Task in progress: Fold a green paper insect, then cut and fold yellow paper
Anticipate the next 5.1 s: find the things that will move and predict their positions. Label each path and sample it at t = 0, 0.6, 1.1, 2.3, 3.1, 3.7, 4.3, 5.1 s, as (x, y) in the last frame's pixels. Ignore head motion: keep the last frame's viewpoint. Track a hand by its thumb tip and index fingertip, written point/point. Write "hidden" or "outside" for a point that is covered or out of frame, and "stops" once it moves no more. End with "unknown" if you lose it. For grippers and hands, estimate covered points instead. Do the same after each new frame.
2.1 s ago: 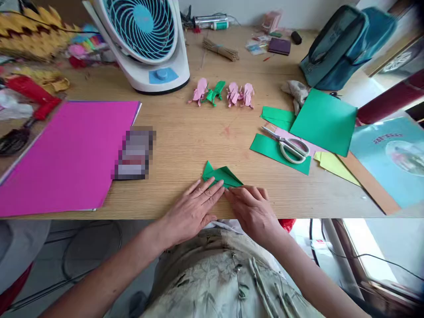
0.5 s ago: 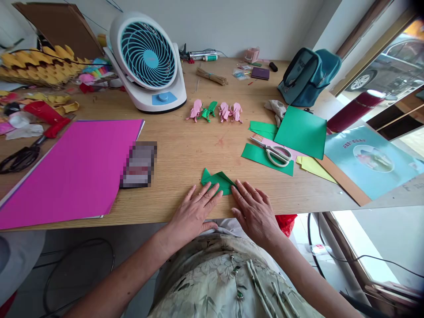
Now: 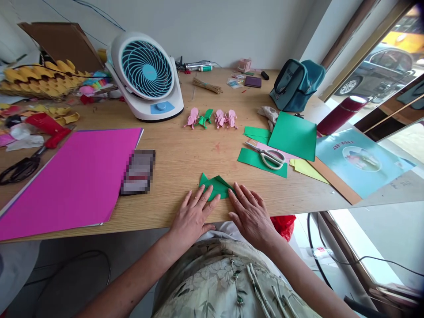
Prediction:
left hand: (215, 224)/(220, 198) (222, 226)/(223, 195) (220, 218)/(216, 193) (226, 223)/(220, 193) (217, 187)/(218, 179) (205, 124)/(199, 115) (203, 125)/(201, 116) (205, 124)/(204, 116)
right hand: (230, 214)/(229, 192) (228, 214)/(224, 194) (227, 214)/(229, 192) (225, 216)/(228, 191) (227, 167)/(218, 150) (213, 117)/(202, 113) (211, 116)/(205, 116) (211, 116)/(204, 117)

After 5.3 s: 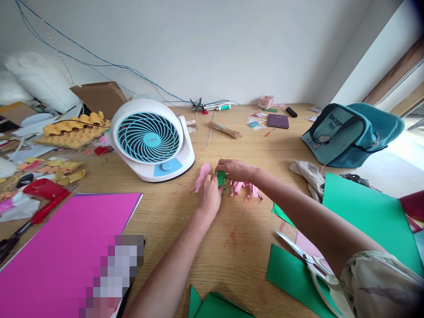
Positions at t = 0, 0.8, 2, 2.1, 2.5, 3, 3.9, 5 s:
partly folded green paper: (217, 307) (217, 307) (219, 275) (218, 280) (228, 275) (241, 290) (236, 283) (229, 281)
left hand: (220, 187)/(219, 177) (209, 185)/(213, 177) (206, 252)/(209, 238) (216, 265)/(219, 246) (228, 296)/(236, 269) (238, 300)/(243, 302) (239, 291)/(227, 297) (227, 275)/(216, 283)
right hand: (227, 174)/(216, 175) (237, 169)/(217, 161) (244, 315)/(229, 290) (245, 307)/(232, 297) (248, 285)/(247, 281) (250, 297)/(255, 293) (244, 304)/(247, 298) outside/(239, 312)

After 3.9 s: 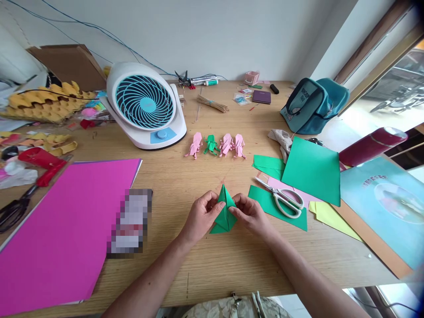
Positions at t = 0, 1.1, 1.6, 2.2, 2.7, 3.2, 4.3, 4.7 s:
partly folded green paper: (224, 212) (219, 210) (220, 204) (235, 200) (233, 200) (227, 211) (228, 214) (228, 217)
left hand: (226, 203)/(218, 209) (218, 193)/(210, 202) (217, 193)/(209, 199) (232, 211)/(230, 187) (226, 205)/(232, 197) (234, 212)/(234, 212) (230, 214)/(231, 215) (232, 215)/(234, 216)
right hand: (229, 208)/(231, 210) (230, 213)/(226, 213) (225, 212)/(222, 211) (233, 203)/(234, 199) (242, 199)/(240, 190) (241, 211)/(236, 210) (238, 222)/(231, 216) (238, 219)/(237, 218)

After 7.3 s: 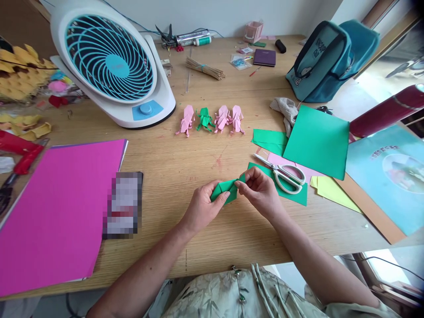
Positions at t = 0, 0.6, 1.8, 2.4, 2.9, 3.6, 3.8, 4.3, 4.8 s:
left hand: (228, 193)/(228, 196) (228, 194)/(229, 193) (231, 194)/(233, 190) (232, 194)/(232, 194) (230, 198)/(232, 192) (227, 195)/(234, 184) (225, 195)/(229, 192) stops
right hand: (235, 182)/(246, 184) (233, 187)/(241, 186) (234, 188)/(245, 195) (231, 191)/(244, 197) (236, 188)/(244, 200) (229, 193)/(240, 196) (231, 191)/(240, 196) (230, 192)/(241, 193) (238, 186)/(243, 192)

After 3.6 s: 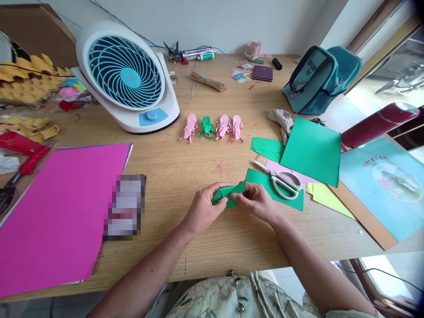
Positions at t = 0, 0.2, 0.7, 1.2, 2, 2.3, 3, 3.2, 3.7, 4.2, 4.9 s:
partly folded green paper: (229, 194) (228, 194) (227, 195) (227, 194) (229, 187) (230, 191) (228, 200) (226, 207) (219, 210) (224, 213) (227, 214)
left hand: (227, 199)/(234, 188) (225, 199)/(229, 196) (229, 198)/(231, 198) (228, 196)/(228, 198) (225, 192)/(230, 179) (228, 192)/(227, 187) (221, 192)/(231, 179) (229, 196)/(236, 184) (223, 191)/(226, 186) (226, 198)/(225, 189) (222, 197)/(220, 194)
right hand: (230, 196)/(240, 200) (232, 194)/(239, 200) (230, 195)/(240, 197) (239, 189)/(243, 195) (240, 185)/(242, 179) (241, 187)/(242, 181) (235, 197)/(231, 187) (235, 193)/(234, 188) (227, 200)/(226, 190) (230, 199)/(227, 190) (230, 196)/(226, 190)

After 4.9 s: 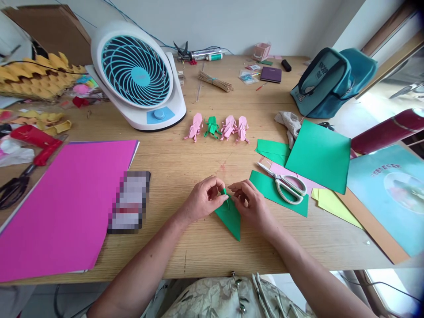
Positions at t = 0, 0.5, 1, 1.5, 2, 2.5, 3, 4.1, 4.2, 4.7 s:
partly folded green paper: (229, 215) (229, 213) (228, 214) (231, 215) (231, 200) (231, 197) (233, 201) (229, 202) stops
left hand: (225, 197)/(222, 195) (227, 192)/(223, 193) (226, 194)/(222, 199) (225, 197)/(220, 201) (223, 188)/(223, 191) (222, 185)/(219, 191) (224, 189)/(224, 192) (231, 195)/(226, 191) (231, 195)/(226, 193) (235, 196)/(223, 199)
right hand: (232, 196)/(229, 191) (233, 195)/(228, 192) (233, 197)/(228, 193) (232, 197)/(228, 193) (228, 199)/(228, 188) (231, 198)/(227, 197) (227, 199)/(225, 203) (226, 200)/(218, 203) (225, 200)/(218, 206) (226, 203)/(219, 212)

